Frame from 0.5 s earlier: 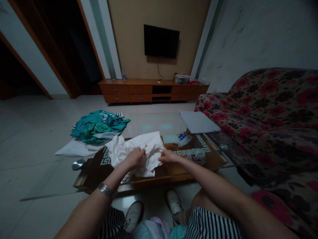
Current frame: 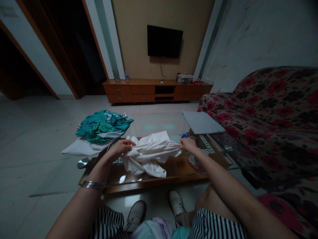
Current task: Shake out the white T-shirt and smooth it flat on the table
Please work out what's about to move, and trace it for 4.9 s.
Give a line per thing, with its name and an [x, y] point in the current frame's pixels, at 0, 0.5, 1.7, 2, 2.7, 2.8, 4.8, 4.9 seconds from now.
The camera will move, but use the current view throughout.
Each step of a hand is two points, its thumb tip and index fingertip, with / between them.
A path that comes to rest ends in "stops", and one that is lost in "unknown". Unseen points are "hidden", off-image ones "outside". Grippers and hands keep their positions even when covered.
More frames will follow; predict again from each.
white T-shirt: [151, 153] [149, 153] [153, 153] [154, 153] [160, 150] [160, 150] [157, 110] [156, 88]
left hand: [131, 149]/[134, 146] [137, 151]/[137, 143] [131, 140]/[130, 139] [138, 151]/[136, 152] [148, 157]/[149, 158] [148, 155]/[148, 155] [66, 6]/[53, 12] outside
right hand: [181, 147]/[180, 146] [165, 146]/[163, 145] [180, 135]/[182, 136] [179, 145]/[181, 143] [186, 143]/[186, 142] [186, 142]/[186, 143] [231, 5]/[229, 29] outside/[233, 9]

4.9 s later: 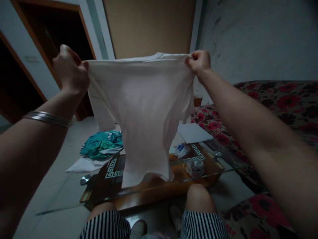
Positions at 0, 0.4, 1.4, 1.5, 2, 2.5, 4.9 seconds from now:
white T-shirt: [145, 113] [153, 157] [157, 156] [158, 157] [157, 157] [157, 159] [146, 151]
left hand: [88, 69]/[80, 71] [128, 185]/[127, 186] [121, 173]/[121, 175] [125, 170]/[124, 172] [135, 172]/[133, 174] [127, 175]/[127, 175] [120, 142]/[119, 139]
right hand: [189, 53]/[185, 68] [183, 159]/[180, 160] [193, 163]/[193, 165] [194, 164]/[191, 165] [190, 158]/[191, 159] [190, 174]/[189, 172] [130, 171]/[126, 166]

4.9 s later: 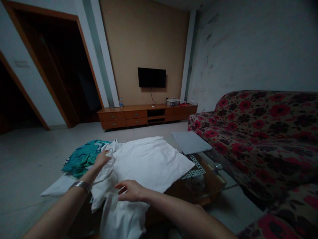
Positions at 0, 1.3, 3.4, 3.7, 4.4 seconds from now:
white T-shirt: [141, 167] [137, 177] [138, 178] [139, 177] [135, 176]
left hand: [110, 158]/[110, 154] [132, 197]/[135, 186] [131, 197]/[137, 188] [131, 198]/[136, 188] [130, 193]/[134, 185]

